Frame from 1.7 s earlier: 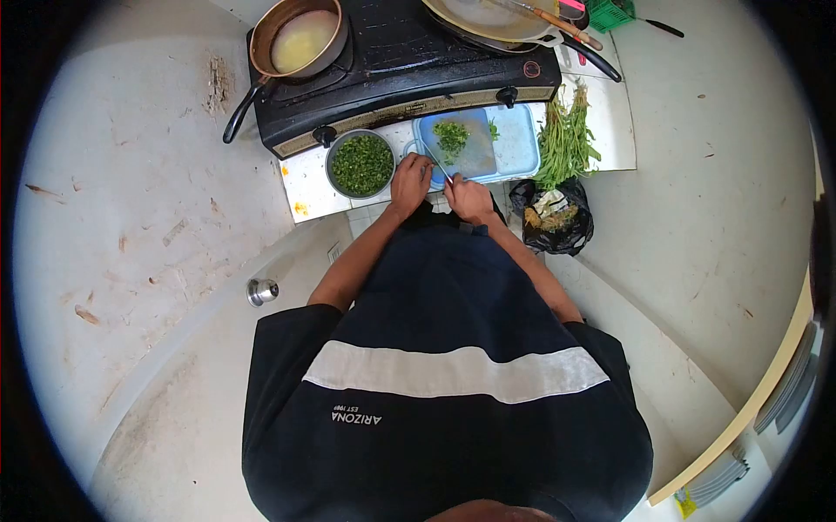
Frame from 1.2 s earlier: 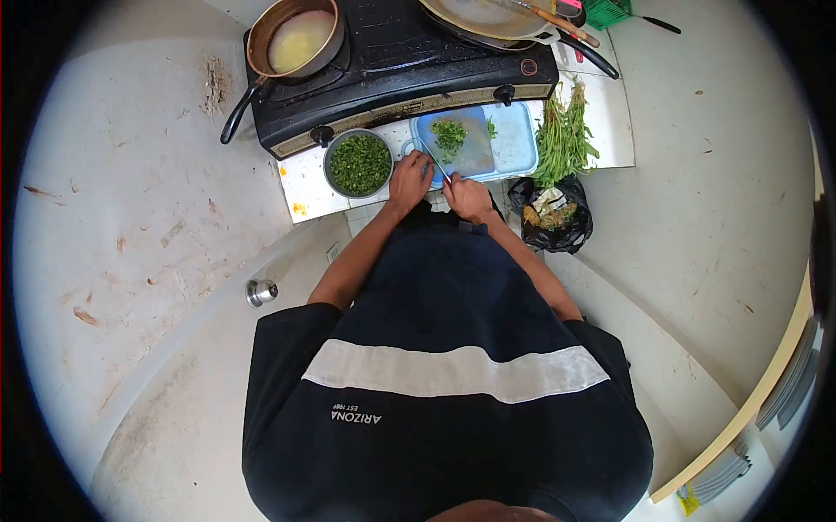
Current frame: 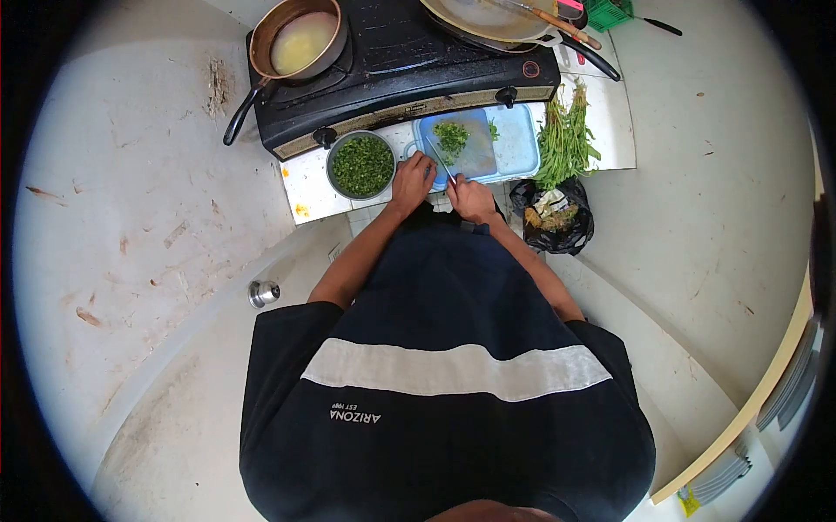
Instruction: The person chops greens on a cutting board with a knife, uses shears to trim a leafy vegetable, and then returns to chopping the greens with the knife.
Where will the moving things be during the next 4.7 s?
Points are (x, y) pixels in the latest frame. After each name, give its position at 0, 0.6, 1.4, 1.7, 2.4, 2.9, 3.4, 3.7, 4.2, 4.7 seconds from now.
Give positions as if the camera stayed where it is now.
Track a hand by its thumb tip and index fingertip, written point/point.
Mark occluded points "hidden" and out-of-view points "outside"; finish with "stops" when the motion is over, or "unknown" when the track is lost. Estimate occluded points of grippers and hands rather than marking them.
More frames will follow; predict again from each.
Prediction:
knife with red handle: (445, 168) (442, 171) (439, 171) (445, 168) (445, 169) (438, 172) (454, 156) (454, 152) (474, 154) (533, 150)
left hand: (434, 166)/(432, 163) (433, 166)/(432, 163) (433, 167)/(431, 164) (432, 166)/(431, 163) (432, 166)/(431, 163) (430, 166)/(429, 164) (433, 165)/(431, 151) (449, 160)/(451, 142) (455, 164)/(450, 136) (490, 140)/(496, 131)
right hand: (448, 181)/(461, 182) (446, 182)/(458, 182) (441, 181)/(455, 182) (448, 183)/(460, 183) (447, 184)/(460, 185) (442, 182)/(454, 182) (462, 170)/(475, 167) (467, 166)/(478, 160) (488, 164)/(498, 159) (542, 162)/(548, 165)

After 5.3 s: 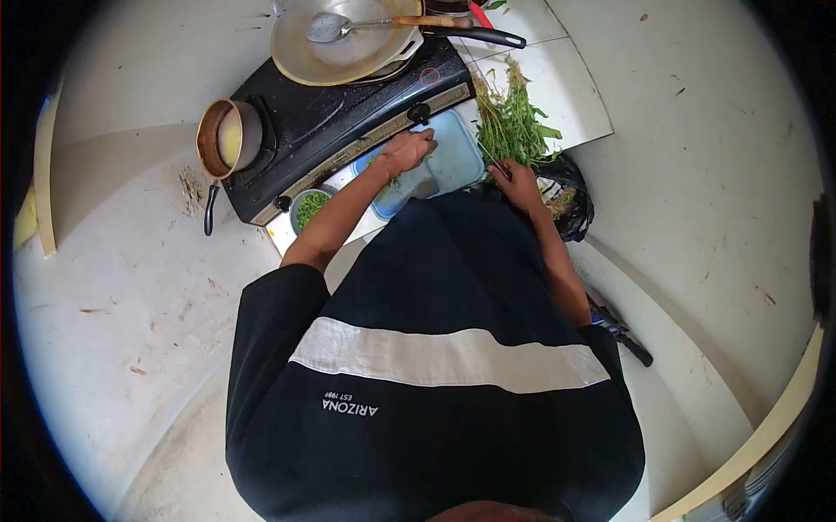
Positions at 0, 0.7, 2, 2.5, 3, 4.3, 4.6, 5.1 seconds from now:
knife with red handle: (489, 154) (478, 147) (435, 116) stops
right hand: (490, 166)/(503, 171) (479, 161)/(489, 166) (446, 144)/(454, 138) (446, 143)/(451, 137) (448, 143)/(452, 137) (444, 146)/(448, 137) (445, 144)/(452, 137) (446, 146)/(455, 138)

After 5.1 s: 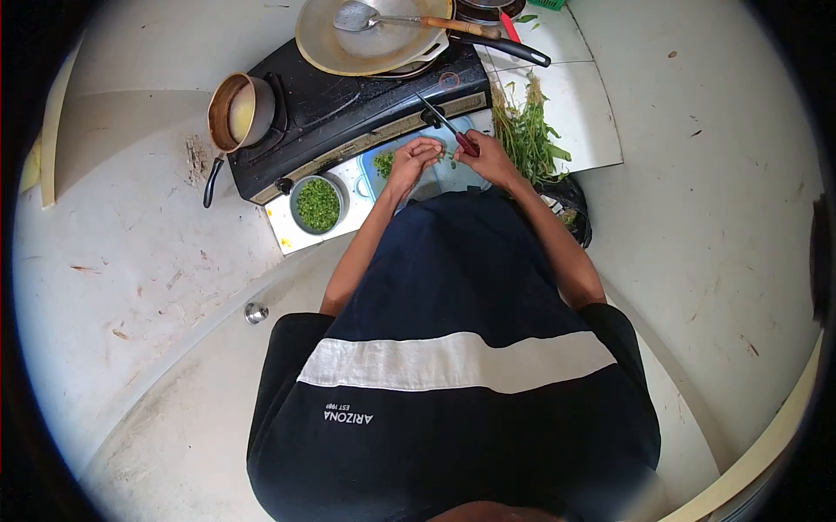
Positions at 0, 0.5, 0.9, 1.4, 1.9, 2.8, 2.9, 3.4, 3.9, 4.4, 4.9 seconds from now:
knife with red handle: (448, 125) (447, 125) (447, 126) (448, 127) (451, 126) (452, 120) (452, 120) (453, 125) (446, 129) (433, 144) (400, 150)
small leafy green sprigs: (448, 157) (449, 157) (449, 156) (451, 156) (452, 154) (454, 158) (453, 158) (453, 161) (453, 167) (440, 179) (406, 188)
left hand: (437, 146)/(439, 140) (446, 152)/(447, 139) (448, 151)/(449, 135) (450, 156)/(454, 136) (450, 152)/(447, 138) (451, 152)/(449, 150) (452, 150)/(452, 143) (448, 151)/(454, 148) (443, 159)/(451, 155) (432, 176)/(436, 171) (398, 180)/(403, 181)
right hand: (455, 152)/(466, 145) (455, 152)/(465, 145) (454, 151)/(465, 143) (455, 150)/(463, 142) (457, 145)/(465, 139) (458, 148)/(464, 143) (458, 147)/(464, 142) (455, 149)/(464, 144) (451, 153)/(456, 148) (438, 169)/(444, 163) (404, 176)/(410, 173)

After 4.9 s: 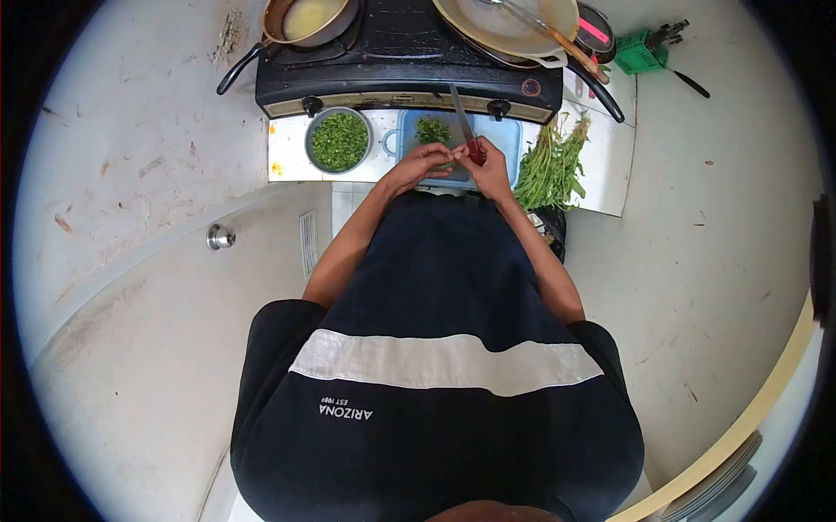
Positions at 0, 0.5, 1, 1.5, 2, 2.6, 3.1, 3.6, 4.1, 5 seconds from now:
knife with red handle: (465, 125) (441, 121) (432, 136) (436, 133) (444, 137) (451, 167) (437, 167) (435, 169) (429, 162) (423, 160)
small leafy green sprigs: (453, 163) (414, 159) (406, 171) (413, 170) (425, 174) (421, 153) (419, 158) (420, 158) (418, 158) hidden
left hand: (449, 152)/(452, 155) (417, 154)/(416, 153) (407, 159)/(410, 163) (415, 158)/(421, 159) (430, 167)/(432, 165) (417, 156)/(418, 153) stops
right hand: (458, 151)/(463, 150) (419, 151)/(428, 151) (413, 162)/(422, 164) (423, 160)/(430, 161) (438, 162)/(445, 161) (454, 178)/(461, 181) (445, 183)/(456, 180) (443, 186)/(454, 177) (436, 179)/(448, 177) (430, 176)/(443, 173)

